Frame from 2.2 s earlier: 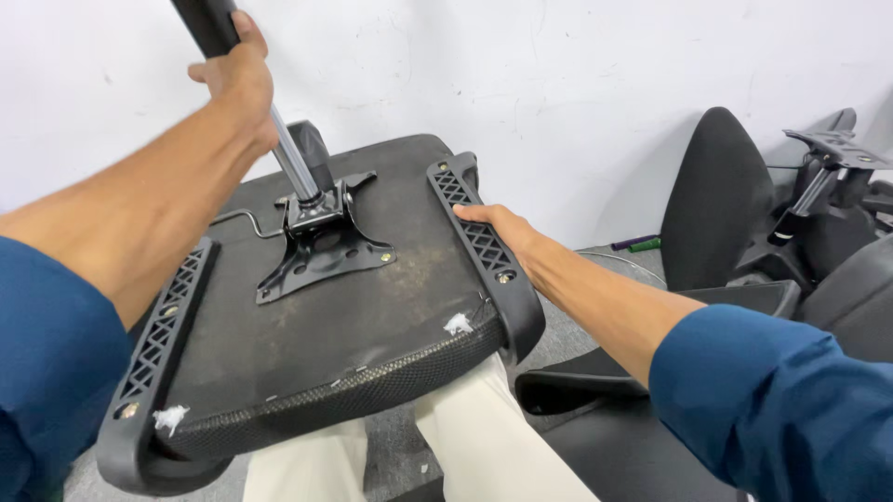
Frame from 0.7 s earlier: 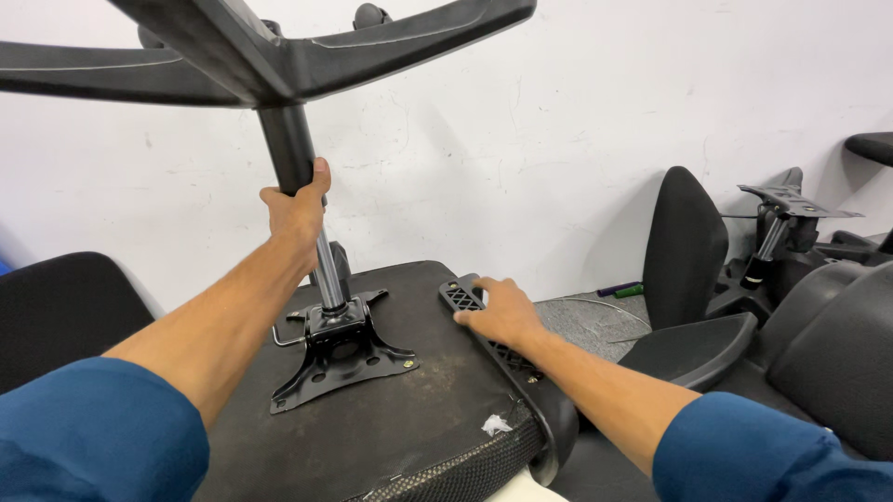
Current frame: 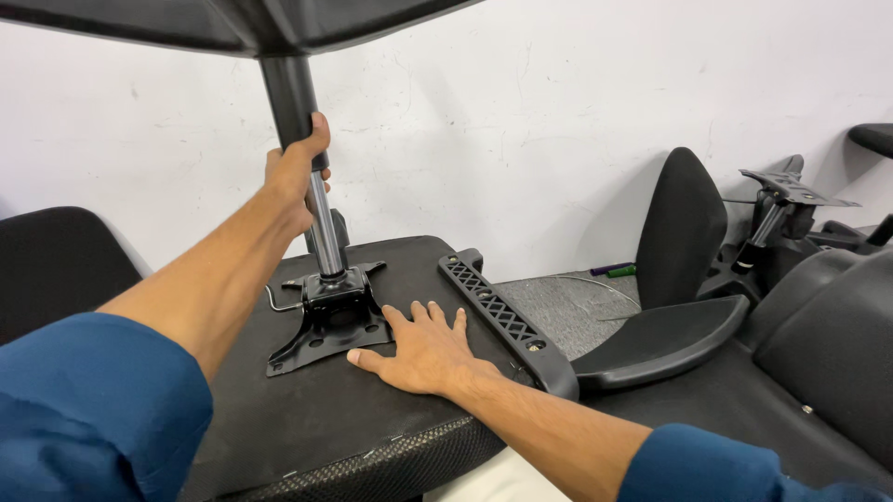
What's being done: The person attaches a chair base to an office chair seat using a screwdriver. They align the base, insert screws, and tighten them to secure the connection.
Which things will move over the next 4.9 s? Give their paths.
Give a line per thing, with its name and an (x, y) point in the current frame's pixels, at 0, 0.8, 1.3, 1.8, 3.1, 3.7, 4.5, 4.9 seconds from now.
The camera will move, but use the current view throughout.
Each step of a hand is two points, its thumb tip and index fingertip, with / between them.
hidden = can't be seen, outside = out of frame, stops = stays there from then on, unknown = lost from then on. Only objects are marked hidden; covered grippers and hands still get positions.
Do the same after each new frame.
left hand: (326, 112)/(316, 151) (315, 112)/(320, 146) (326, 125)/(319, 148) (315, 115)/(316, 149) (300, 104)/(307, 140) (304, 113)/(305, 152) (283, 104)/(288, 146) (255, 120)/(269, 168)
right hand: (354, 362)/(389, 311) (462, 329)/(502, 296) (464, 322)/(494, 307) (464, 323)/(494, 302) (452, 316)/(491, 304) (448, 297)/(485, 279) (448, 296)/(481, 279) (446, 294)/(480, 269)

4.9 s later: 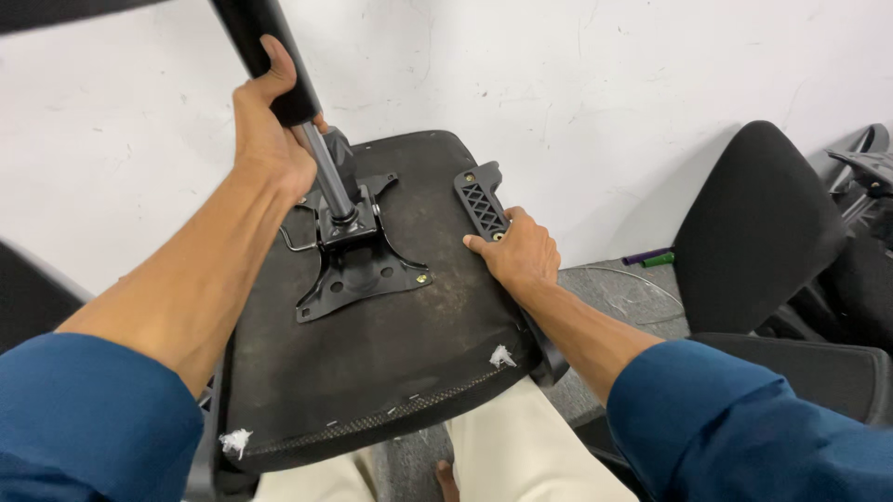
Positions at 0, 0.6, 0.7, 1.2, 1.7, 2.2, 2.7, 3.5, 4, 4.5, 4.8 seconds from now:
black office chair with wheeled base: (350, 237) (335, 243) (336, 243) (333, 242) (338, 244) (339, 244) (345, 239) (342, 239) (345, 237) stops
left hand: (273, 42)/(290, 99) (281, 19)/(290, 79) (282, 20)/(293, 79) (289, 21)/(298, 80) (290, 36)/(301, 88) (290, 46)/(314, 100) (402, 299)/(330, 255) (383, 292)/(337, 262) (350, 237)/(282, 216) (357, 82)/(334, 95) (355, 80)/(332, 97)
right hand: (467, 248)/(506, 225) (461, 256)/(497, 239) (460, 256)/(496, 239) (461, 259)/(495, 246) (461, 257)/(497, 248) (461, 257)/(499, 245) (464, 253)/(503, 244) (465, 267)/(504, 236) (464, 266)/(507, 276) stops

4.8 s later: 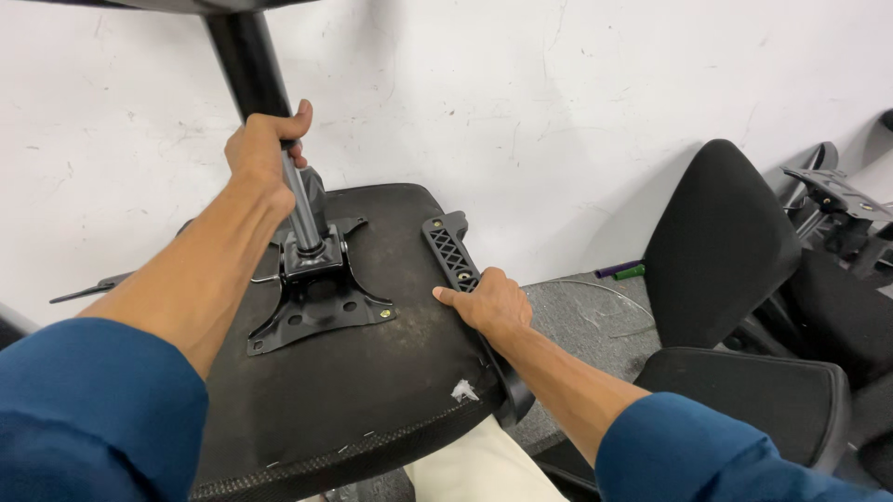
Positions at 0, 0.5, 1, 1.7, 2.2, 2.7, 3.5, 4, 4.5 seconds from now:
left hand: (314, 110)/(290, 127) (318, 107)/(293, 121) (320, 106)/(298, 115) (325, 106)/(304, 120) (328, 119)/(306, 124) (423, 307)/(378, 268) (418, 316)/(372, 277) (421, 318)/(374, 277) (422, 309)/(377, 275)
right hand: (435, 297)/(475, 301) (436, 296)/(476, 298) (439, 289)/(484, 285) (434, 293)/(483, 292) (437, 297)/(479, 294) (438, 303)/(482, 296) (441, 302)/(485, 293) (442, 303)/(477, 298) (446, 297)/(487, 284)

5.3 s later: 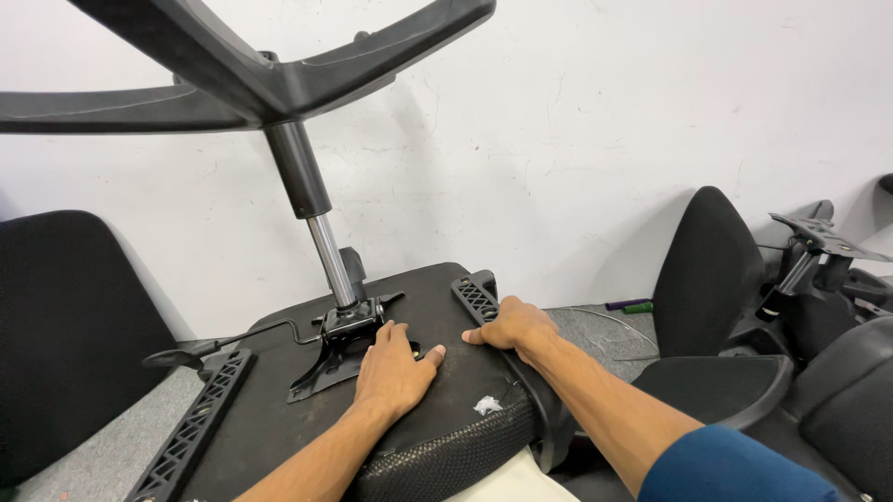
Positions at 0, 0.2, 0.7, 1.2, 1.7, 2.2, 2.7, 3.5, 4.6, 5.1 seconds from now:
black office chair with wheeled base: (352, 326) (351, 327) (345, 338) (344, 350) (337, 355) (337, 356) (345, 337) (347, 330) (354, 326) (355, 324)
left hand: (439, 350)/(397, 325) (438, 350)/(398, 326) (436, 361)/(392, 342) (431, 370)/(387, 350) (409, 347)/(378, 336) (354, 265)/(332, 282) (320, 227)/(343, 256) (295, 204)/(335, 240) (300, 201)/(338, 237) (291, 203)/(331, 234)
right hand: (467, 340)/(504, 328) (466, 339)/(504, 324) (463, 355)/(500, 334) (465, 361)/(496, 347) (459, 361)/(488, 346) (456, 365)/(482, 349) (464, 358)/(496, 344) (465, 345)/(500, 339) (472, 356)/(485, 343) (476, 355)/(487, 338)

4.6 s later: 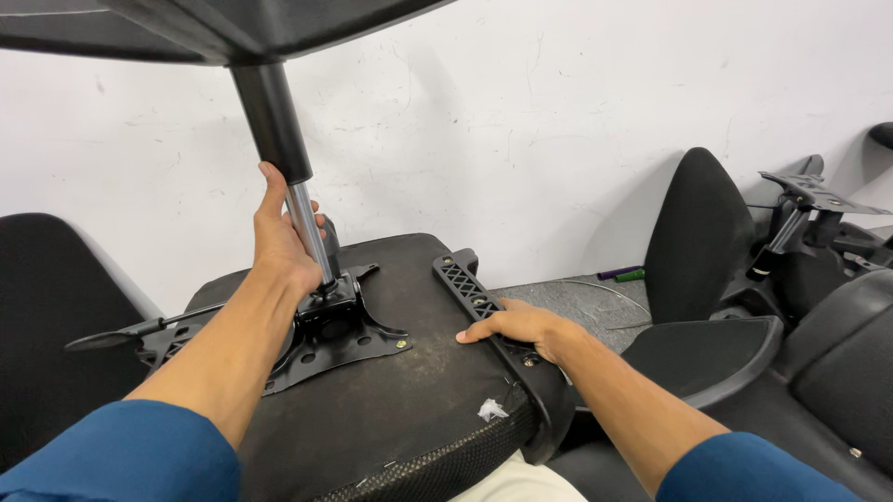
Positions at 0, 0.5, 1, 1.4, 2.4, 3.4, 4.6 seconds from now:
left hand: (257, 164)/(306, 208) (245, 167)/(298, 204) (265, 159)/(312, 200) (260, 158)/(308, 199) (261, 156)/(314, 187) (261, 114)/(303, 150) (264, 121)/(307, 154)
right hand: (463, 337)/(476, 321) (467, 336)/(478, 315) (464, 335)/(479, 321) (463, 332)/(480, 311) (465, 334)/(490, 295) (459, 331)/(485, 296) (515, 313)/(507, 319)

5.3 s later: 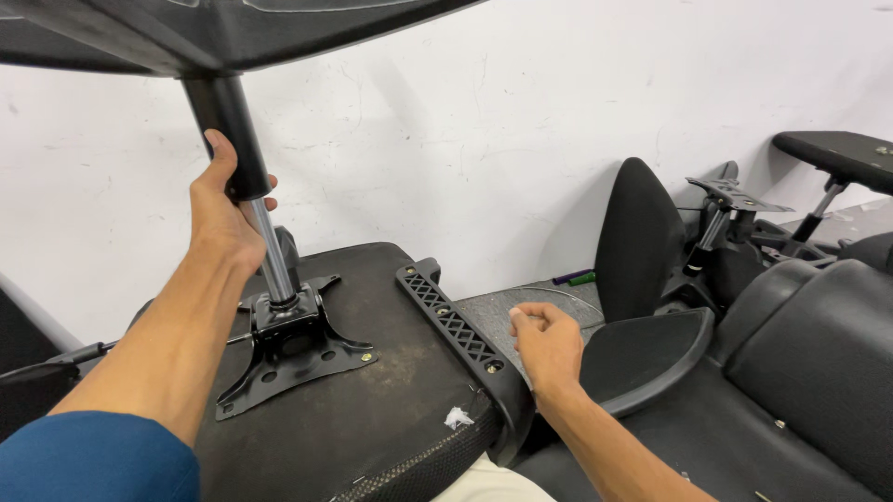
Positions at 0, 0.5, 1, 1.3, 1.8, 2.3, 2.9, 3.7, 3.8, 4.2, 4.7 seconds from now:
black-handled screwdriver: hidden hidden outside (669, 435) (446, 345) (396, 369) (446, 294) (447, 314) (449, 311) (463, 310) (507, 286)
right hand: (515, 314)/(516, 313) (668, 460)/(713, 446) (691, 493)/(711, 487) (677, 371)/(684, 363) (408, 295)/(405, 294) (402, 410)/(401, 348) (463, 256)/(484, 252) (446, 310)/(473, 308) (451, 303)/(477, 307) (474, 287)/(493, 304) (523, 253)/(558, 247)

